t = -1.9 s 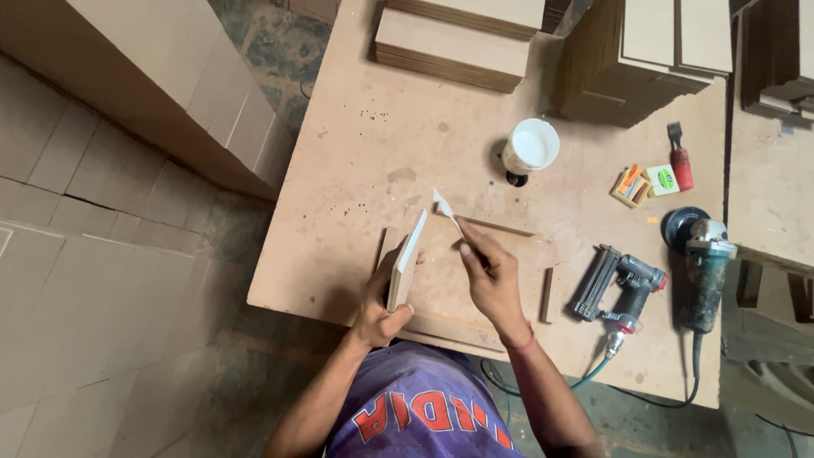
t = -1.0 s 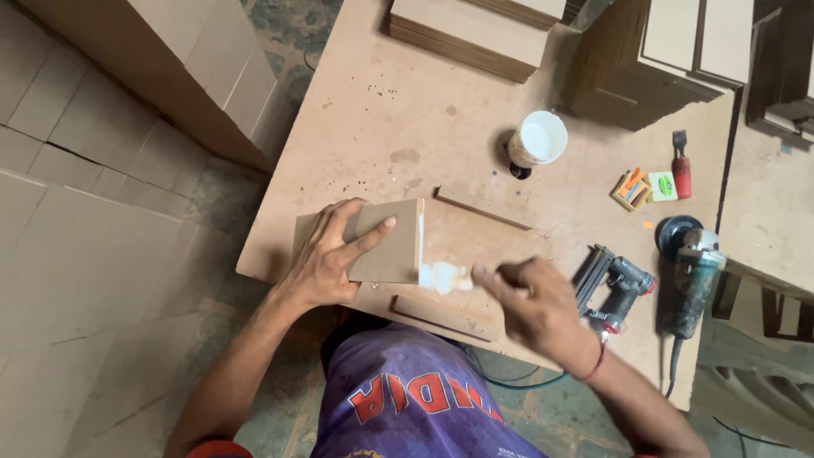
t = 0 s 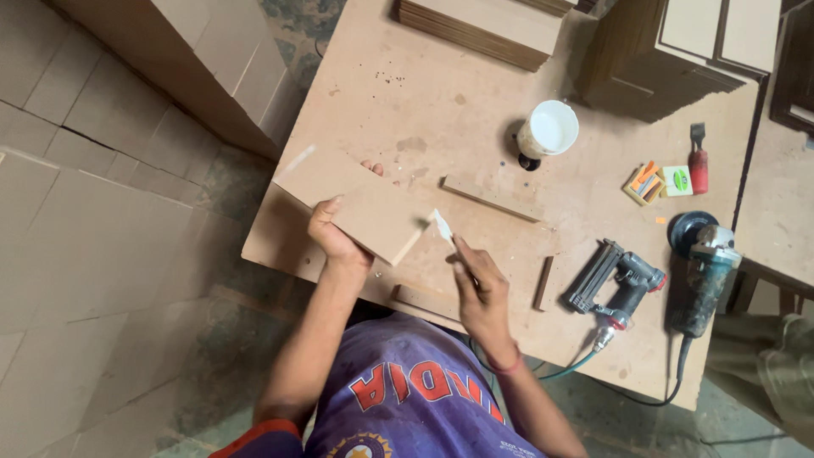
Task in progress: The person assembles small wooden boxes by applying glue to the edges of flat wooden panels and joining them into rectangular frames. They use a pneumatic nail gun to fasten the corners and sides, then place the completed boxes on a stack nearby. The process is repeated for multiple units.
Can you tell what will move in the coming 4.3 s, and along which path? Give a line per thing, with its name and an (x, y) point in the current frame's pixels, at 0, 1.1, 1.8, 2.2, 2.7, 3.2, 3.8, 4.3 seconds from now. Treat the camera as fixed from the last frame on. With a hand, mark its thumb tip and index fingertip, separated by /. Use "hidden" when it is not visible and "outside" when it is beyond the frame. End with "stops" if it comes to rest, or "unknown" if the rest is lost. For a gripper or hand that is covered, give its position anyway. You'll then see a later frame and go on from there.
wooden glue spreader stick: (455, 247) (447, 289) (426, 304) (511, 228) (549, 205) (498, 244) (492, 258) (493, 264)
short wooden panel: (354, 204) (366, 205) (363, 188) (481, 203) (478, 249) (425, 183) (421, 183) (423, 173)
short wooden panel: (355, 206) (367, 208) (363, 191) (487, 203) (480, 249) (425, 183) (421, 183) (423, 173)
left hand: (337, 203)/(357, 163) (345, 203)/(366, 161) (350, 196)/(365, 151) (475, 239)/(458, 182) (461, 260)/(471, 245) (427, 196)/(429, 186) (422, 196)/(424, 189) (423, 188)/(423, 180)
right hand: (457, 264)/(458, 236) (451, 308)/(444, 286) (460, 327)/(444, 288) (475, 241)/(537, 216) (528, 209)/(540, 195) (497, 256)/(509, 234) (492, 274)/(483, 261) (504, 277)/(505, 258)

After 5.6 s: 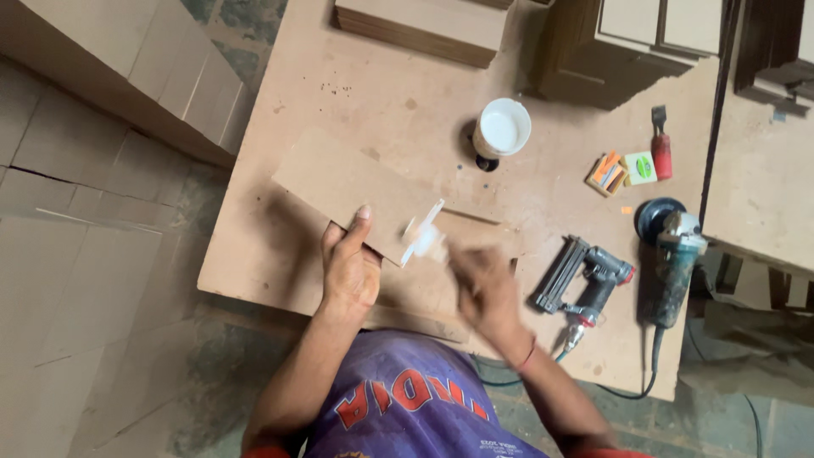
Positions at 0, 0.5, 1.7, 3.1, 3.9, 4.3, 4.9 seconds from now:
wooden glue spreader stick: (445, 251) (558, 94) (551, 126) stops
short wooden panel: (357, 195) (333, 179) (324, 228) (342, 240) (347, 242) (338, 236) (331, 237)
short wooden panel: (357, 195) (339, 175) (532, 271) (489, 264) stops
long wooden panel: hidden hidden hidden hidden (376, 17) (440, 177) (429, 208)
left hand: (364, 211)/(361, 202) (344, 211)/(341, 190) (357, 228)/(371, 226) (343, 253)/(338, 214) (350, 253)/(342, 214) (351, 218)/(343, 175) (339, 215)/(348, 170)
right hand: (456, 270)/(446, 241) (565, 123)/(559, 98) (517, 277)/(520, 280) (466, 123)/(492, 85) (399, 45)/(401, 29) (456, 188)/(462, 186) (451, 217)/(453, 215)

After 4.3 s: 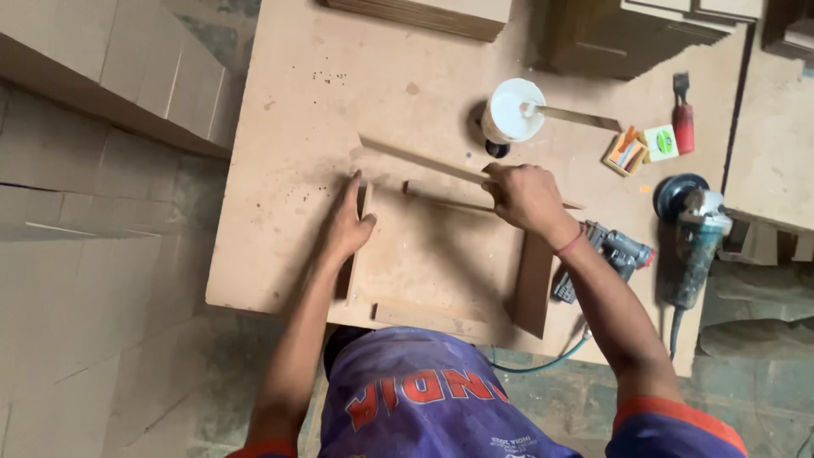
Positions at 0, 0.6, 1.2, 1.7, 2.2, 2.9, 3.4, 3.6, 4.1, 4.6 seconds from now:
short wooden panel: (357, 242) (351, 245) (350, 238) (365, 221) (363, 221) (366, 223) (360, 224) (363, 226) (360, 222) (357, 220)
short wooden panel: (533, 282) (533, 282) (533, 282) (519, 249) (548, 253) (536, 258) (527, 259) stops
long wooden panel: (466, 174) (452, 204) (442, 192) (470, 179) (474, 181) (476, 183) (466, 184) stops
left hand: (369, 222)/(356, 177) (357, 221)/(362, 171) (357, 212)/(364, 165) (370, 198)/(378, 149) (370, 199)/(376, 150) (373, 201)/(381, 152) (383, 171)/(376, 158) (384, 174)/(377, 156) (365, 191)/(371, 149) (370, 199)/(365, 145)
right hand: (484, 186)/(490, 182) (475, 212)/(477, 209) (507, 215)/(525, 196) (531, 228)/(558, 231) (553, 224)/(567, 192) (552, 228)/(561, 196) (540, 214)/(551, 197) (539, 217)/(551, 200) (536, 219)/(544, 199) (531, 224)/(545, 197)

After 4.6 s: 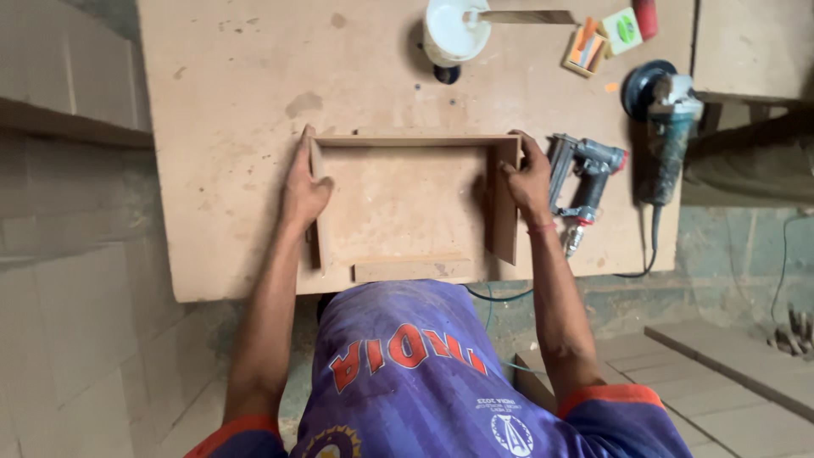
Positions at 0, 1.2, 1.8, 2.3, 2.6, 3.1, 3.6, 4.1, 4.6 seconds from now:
short wooden panel: (318, 207) (309, 213) (301, 248) (301, 248) (301, 248) (301, 248) (349, 206) (348, 211) (346, 214)
short wooden panel: (506, 204) (498, 211) (527, 193) stops
long wooden panel: (416, 140) (445, 145) stops
long wooden panel: hidden hidden hidden outside outside (462, 294) (464, 274) stops
left hand: (326, 182)/(303, 126) (315, 171)/(290, 137) (236, 179)/(230, 171) (246, 169)/(239, 160) (265, 151)/(261, 140) (360, 250)/(374, 211) (358, 297)/(376, 253) (361, 297)/(366, 259) (358, 293)/(366, 263)
right hand: (503, 166)/(512, 133) (498, 169)/(529, 135) outside outside (361, 53)/(373, 32) (471, 291)/(483, 281) (473, 275)/(483, 262) (464, 270)/(479, 262) (456, 264)/(482, 267)

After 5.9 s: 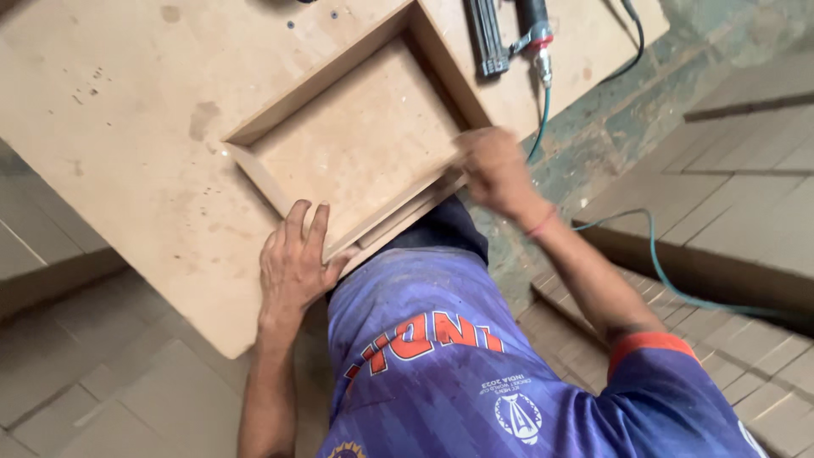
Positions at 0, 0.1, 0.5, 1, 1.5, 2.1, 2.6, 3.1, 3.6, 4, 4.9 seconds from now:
short wooden panel: (270, 191) (283, 229) stops
long wooden panel: (404, 204) (410, 197) (384, 217) (398, 223) (396, 222) (400, 229) (401, 231) (400, 231) (397, 231) (402, 225) (395, 230)
pneumatic nail gun: (511, 32) (511, 32) (511, 32) (511, 32) (511, 32) (486, 54) (525, 151) (513, 161) (514, 159) (520, 160) (526, 163)
left hand: (354, 252)/(330, 206) (387, 234)/(370, 192) (486, 170)/(469, 123) (479, 177)/(469, 133) (478, 176)/(472, 137) (473, 173)/(466, 141) (473, 177)/(467, 143) (471, 175)/(467, 140) (470, 179)/(461, 140) (470, 176)/(462, 138) (454, 187)/(455, 146)
right hand: (462, 166)/(458, 152) (503, 134)/(497, 123) (485, 162)/(475, 152) (481, 169)/(472, 165) (479, 168)/(470, 163) (504, 54)/(522, 36) (537, 143)/(532, 148) (527, 166)/(519, 163) (529, 166)/(521, 162) (536, 170)/(526, 164) (543, 175)/(533, 167)

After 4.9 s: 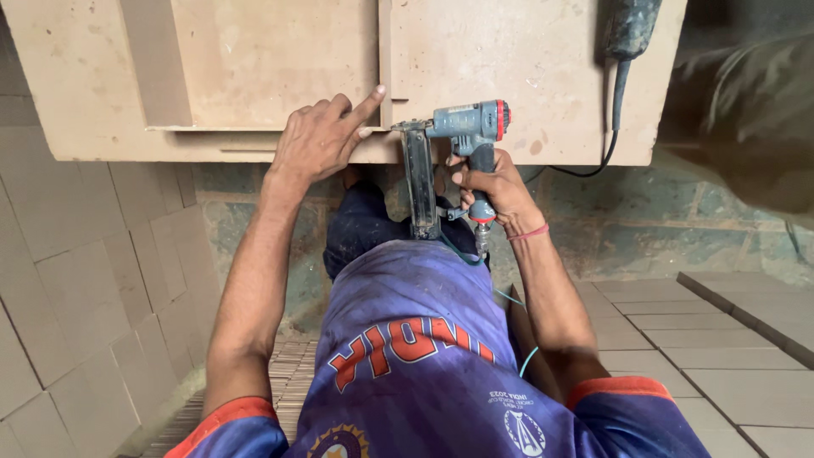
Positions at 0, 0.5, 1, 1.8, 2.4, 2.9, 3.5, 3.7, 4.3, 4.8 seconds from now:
pneumatic nail gun: (455, 160) (450, 159) (451, 137) (431, 184) (427, 185) (427, 186) (425, 186) (431, 190) (484, 22) outside
left hand: (364, 132)/(381, 87) (362, 133)/(381, 89) (357, 161)/(358, 138) (407, 179)/(397, 178) (402, 183)/(393, 185) (398, 187)/(389, 179) (396, 188)/(386, 182) (391, 192)/(389, 186) (337, 15)/outside outside
right hand: (455, 179)/(452, 166) (452, 178)/(449, 165) (448, 164)/(462, 103) (426, 233)/(426, 179) (431, 243)/(425, 183) (433, 247)/(423, 184) (432, 243)/(424, 183) (446, 248)/(430, 184) (490, 52)/(502, 50) outside

